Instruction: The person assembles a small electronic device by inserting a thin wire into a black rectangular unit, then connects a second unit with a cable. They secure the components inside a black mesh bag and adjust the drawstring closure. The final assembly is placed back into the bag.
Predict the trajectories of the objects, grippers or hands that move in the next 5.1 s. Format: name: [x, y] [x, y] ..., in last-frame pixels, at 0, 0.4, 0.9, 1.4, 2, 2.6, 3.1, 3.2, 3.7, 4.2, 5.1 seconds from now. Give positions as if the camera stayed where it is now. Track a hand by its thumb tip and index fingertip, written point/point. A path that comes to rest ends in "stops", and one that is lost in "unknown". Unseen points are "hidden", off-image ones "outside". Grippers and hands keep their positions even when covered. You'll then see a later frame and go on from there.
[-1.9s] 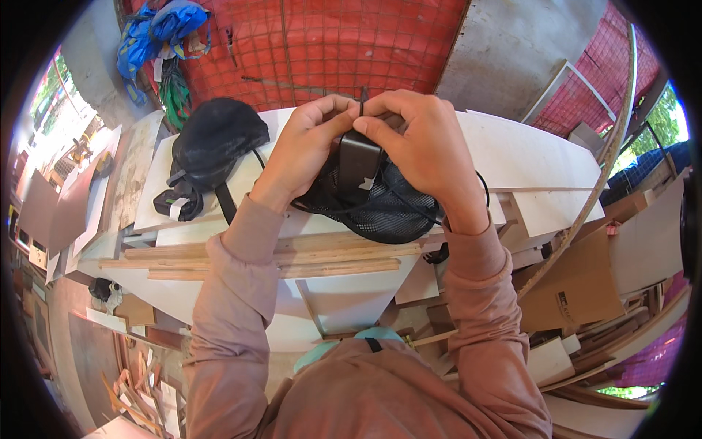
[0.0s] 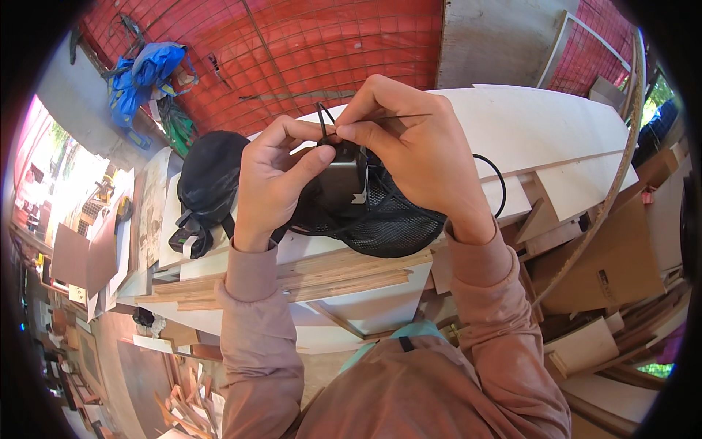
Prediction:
thin black zip tie: [342, 127] [334, 129] [336, 128] [347, 121] [337, 122] [340, 121] [359, 80] [347, 78] [356, 75] [385, 96] hidden
left hand: [329, 153]/[324, 139] [329, 149]/[327, 133] [334, 149]/[324, 134] [333, 149]/[330, 127] [337, 134]/[335, 139] [346, 144]/[328, 152] [351, 149]/[340, 145] [351, 151]/[335, 152] [358, 151]/[333, 156] [356, 148]/[351, 139] [348, 156]/[338, 146]
right hand: [349, 129]/[354, 126] [348, 122]/[353, 117] [348, 110]/[347, 110] [355, 112]/[354, 112] [345, 104]/[338, 100] [341, 95]/[343, 96] [349, 87]/[349, 106] [341, 84]/[341, 103] [344, 81]/[351, 104] [360, 117]/[366, 122] [377, 180]/[368, 151]

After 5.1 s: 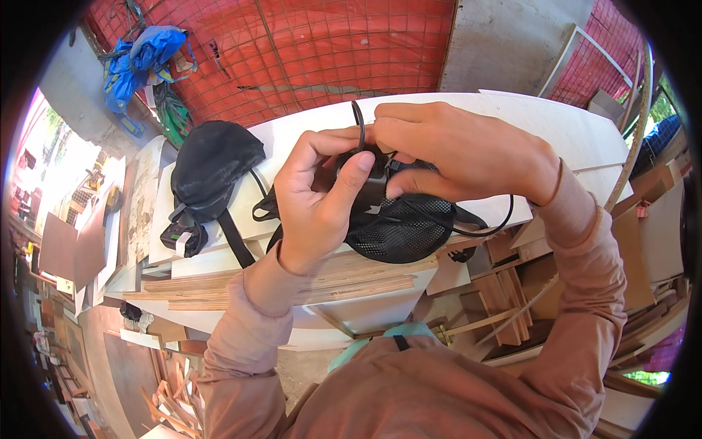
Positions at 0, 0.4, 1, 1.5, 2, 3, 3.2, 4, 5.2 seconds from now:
thin black zip tie: hidden hidden hidden hidden hidden [389, 124] [386, 127] hidden [372, 136]
left hand: [365, 160]/[354, 147] [362, 156]/[353, 144] [364, 150]/[360, 144] [362, 155]/[352, 155] [366, 155]/[359, 157] [338, 175]/[336, 163] [332, 174]/[333, 162] [352, 172]/[344, 165] [364, 181]/[350, 139]
right hand: [393, 187]/[386, 155] [387, 185]/[389, 154] [365, 146]/[382, 147] [352, 135]/[374, 141] [352, 133]/[368, 136] [383, 183]/[375, 157] [380, 187]/[372, 156] [382, 187]/[367, 155] [425, 162]/[426, 154]

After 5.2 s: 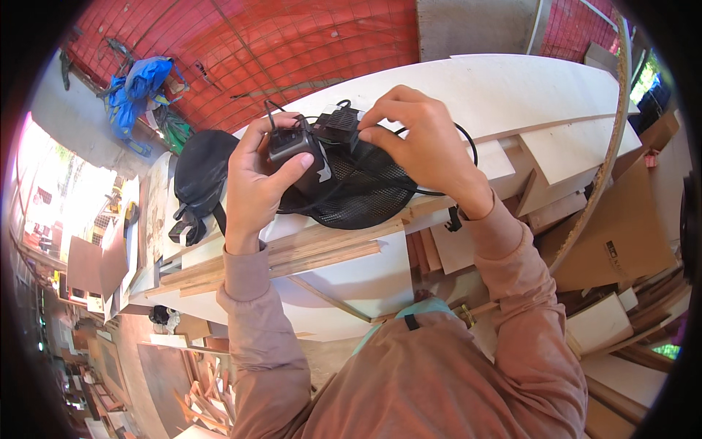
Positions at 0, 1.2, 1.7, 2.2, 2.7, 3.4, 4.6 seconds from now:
black rectangular power bank: [302, 159] [295, 159] [295, 158] [295, 158] [295, 157] [309, 165] [306, 174]
thin black zip tie: [310, 117] [308, 117] [317, 140] [322, 101] [311, 114] [315, 144] hidden
left hand: [309, 157]/[293, 124] [298, 162]/[278, 125] [298, 162]/[278, 125] [295, 160]/[273, 124] [296, 160]/[271, 124] [294, 171]/[322, 128] [288, 176]/[318, 165]
right hand: [367, 130]/[368, 122] [323, 149]/[323, 149] [334, 173]/[333, 160] [327, 135]/[330, 133] [319, 152]/[326, 161] [319, 159]/[321, 159] [326, 174]/[329, 170]

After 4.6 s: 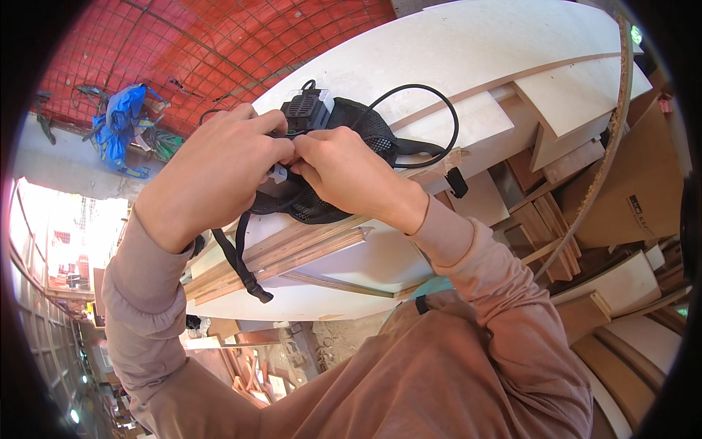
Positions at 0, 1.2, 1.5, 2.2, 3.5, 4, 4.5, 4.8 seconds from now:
thin black zip tie: hidden hidden hidden [297, 135] hidden hidden [278, 157] hidden
left hand: [254, 178]/[281, 160] [249, 183]/[273, 164] [254, 177]/[278, 140] [271, 156]/[263, 150] [257, 147]/[261, 139] [261, 143]/[259, 136] [264, 144]/[262, 140] [257, 153]/[267, 156]
right hand: [296, 166]/[298, 161] [288, 183]/[293, 175] [296, 187]/[299, 182] [316, 147]/[315, 145] [288, 147]/[290, 142] [288, 146]/[286, 143] [291, 161]/[290, 157] [295, 177]/[294, 170]

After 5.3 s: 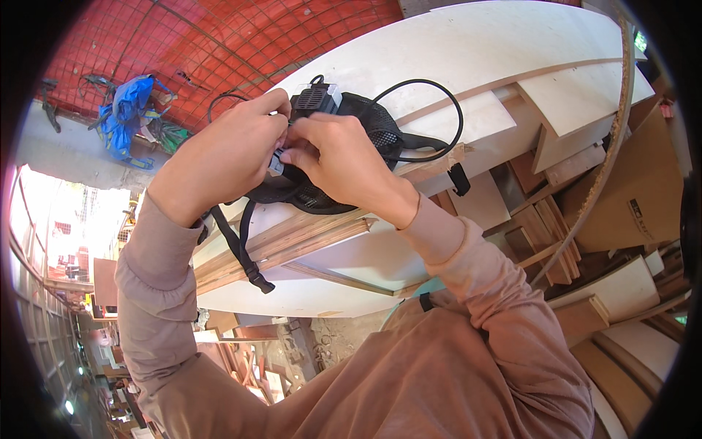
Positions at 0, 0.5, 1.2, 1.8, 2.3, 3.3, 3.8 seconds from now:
thin black zip tie: hidden hidden [280, 156] [281, 146] [279, 143] [276, 135] hidden
left hand: [270, 141]/[274, 140] [272, 142]/[271, 138] [265, 141]/[268, 133] [267, 130]/[268, 123] [269, 133]/[268, 128] [265, 134]/[264, 130] [262, 139]/[266, 138]
right hand: [293, 153]/[291, 144] [286, 152]/[284, 145] [290, 139]/[290, 138] [293, 123]/[290, 123] [297, 119]/[293, 119] [289, 137]/[290, 131] [286, 170]/[287, 150]

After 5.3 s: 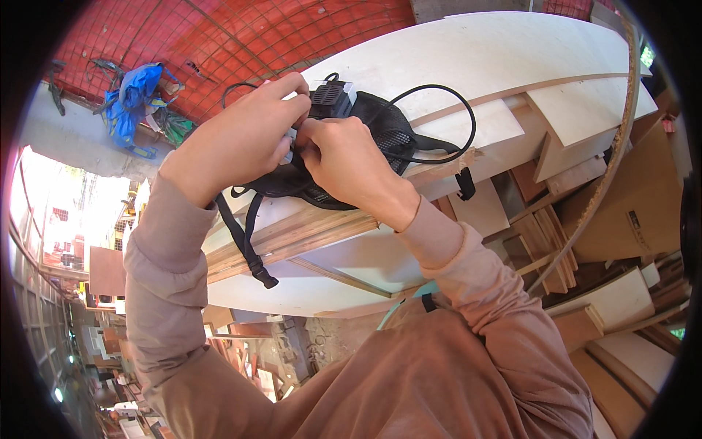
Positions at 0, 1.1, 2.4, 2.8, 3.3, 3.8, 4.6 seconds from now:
black rectangular power bank: [288, 148] [270, 135] [269, 125] [269, 126] [279, 136] [275, 138] [279, 142]
thin black zip tie: hidden hidden [289, 109] [288, 102] [286, 91] stops
black mesh bag with attached unit and cable: [350, 159] [334, 162] [336, 167] [333, 164] [326, 164] stops
left hand: [281, 137]/[296, 118] [297, 145]/[251, 120] [286, 102]/[237, 108] [291, 105]/[222, 105] [237, 104]/[249, 96] [231, 112]/[242, 101] [228, 110]/[245, 98]
right hand: [308, 148]/[305, 143] [316, 165]/[305, 128] [304, 154]/[304, 129] [307, 155]/[304, 129] [293, 163]/[291, 109] [294, 163]/[291, 110] [286, 182]/[294, 117]

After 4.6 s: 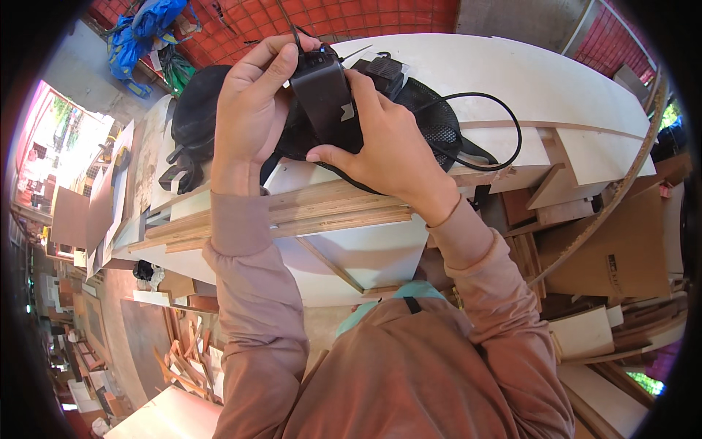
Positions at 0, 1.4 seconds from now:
thin black zip tie: [353, 54] [338, 47]
left hand: [282, 45]/[305, 40] [288, 62]/[305, 47]
right hand: [316, 148]/[347, 80] [312, 128]/[346, 97]

